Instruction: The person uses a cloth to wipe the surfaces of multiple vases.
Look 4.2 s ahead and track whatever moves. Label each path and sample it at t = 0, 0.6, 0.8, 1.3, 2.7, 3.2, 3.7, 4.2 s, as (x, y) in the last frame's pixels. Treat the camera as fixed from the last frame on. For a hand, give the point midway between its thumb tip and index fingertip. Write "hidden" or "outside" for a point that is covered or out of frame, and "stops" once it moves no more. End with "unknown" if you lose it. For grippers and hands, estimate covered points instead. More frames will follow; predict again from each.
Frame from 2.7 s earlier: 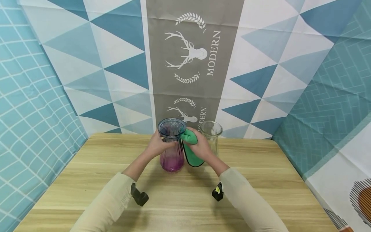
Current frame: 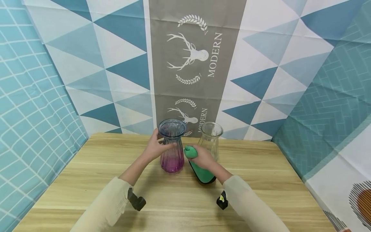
green cloth with black trim: (199, 167) (206, 168) (207, 167) (215, 167) (232, 162) (230, 158) (225, 158) (225, 163)
left hand: (167, 136) (160, 144) (161, 147) (170, 155) (200, 145) (201, 139) stops
right hand: (185, 153) (190, 154) (193, 153) (202, 151) (222, 147) (223, 143) (218, 143) (216, 149)

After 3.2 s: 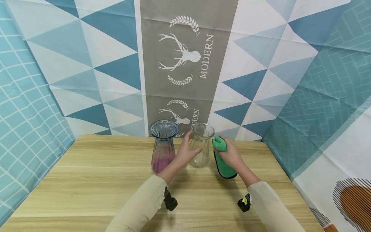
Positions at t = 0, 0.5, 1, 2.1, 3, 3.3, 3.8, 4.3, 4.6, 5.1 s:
green cloth with black trim: (222, 159) (217, 159) (217, 163) (214, 158) (211, 168) (212, 171) (211, 156) (209, 158) (208, 162) (211, 157)
right hand: (215, 144) (210, 144) (208, 150) (210, 144) (204, 156) (205, 158) (208, 148) (206, 154) (206, 161) (210, 156)

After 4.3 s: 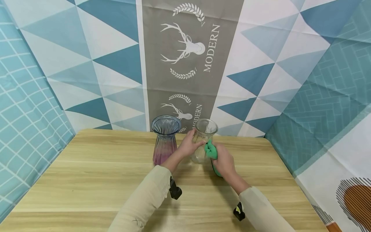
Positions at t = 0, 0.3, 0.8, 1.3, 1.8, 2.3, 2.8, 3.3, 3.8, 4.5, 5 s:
green cloth with black trim: (212, 155) (211, 159) (215, 154) (214, 147) (213, 158) (218, 155) (217, 149) (215, 159) (218, 147) (216, 159) (218, 153)
right hand: (209, 151) (209, 158) (213, 153) (212, 146) (210, 157) (214, 150) (214, 146) (210, 158) (217, 146) (212, 158) (216, 152)

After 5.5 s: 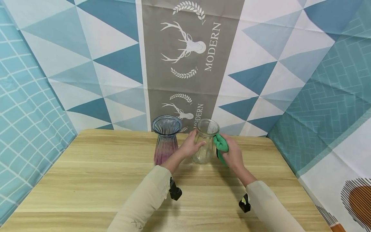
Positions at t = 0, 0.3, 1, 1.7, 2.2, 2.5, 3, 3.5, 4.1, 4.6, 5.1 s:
green cloth with black trim: (221, 146) (219, 149) (221, 161) (224, 149) (222, 148) (222, 149) (221, 153) (222, 152) (222, 149) (222, 154) (222, 157)
right hand: (219, 142) (217, 147) (217, 159) (219, 141) (218, 138) (217, 141) (217, 151) (219, 150) (216, 141) (217, 148) (217, 154)

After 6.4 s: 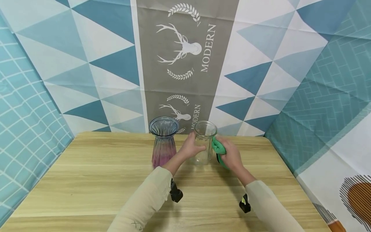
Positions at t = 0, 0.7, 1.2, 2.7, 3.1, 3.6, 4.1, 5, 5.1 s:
green cloth with black trim: (219, 149) (220, 157) (223, 150) (220, 154) (220, 150) (219, 144) (219, 145) (218, 153) (219, 155)
right hand: (216, 145) (215, 154) (218, 141) (216, 151) (217, 148) (219, 143) (218, 143) (216, 151) (216, 152)

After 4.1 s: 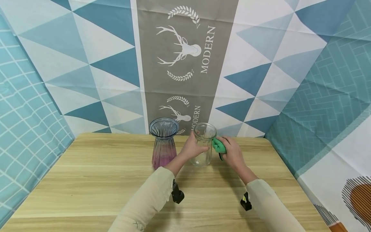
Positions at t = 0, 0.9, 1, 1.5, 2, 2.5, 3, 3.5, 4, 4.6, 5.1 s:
green cloth with black trim: (219, 146) (218, 155) (219, 156) (219, 149) (220, 145) (219, 149) (220, 154) (222, 144) (219, 146) (219, 150) (219, 153)
right hand: (218, 144) (216, 153) (216, 154) (218, 148) (220, 143) (218, 148) (217, 152) (221, 142) (219, 144) (217, 148) (216, 152)

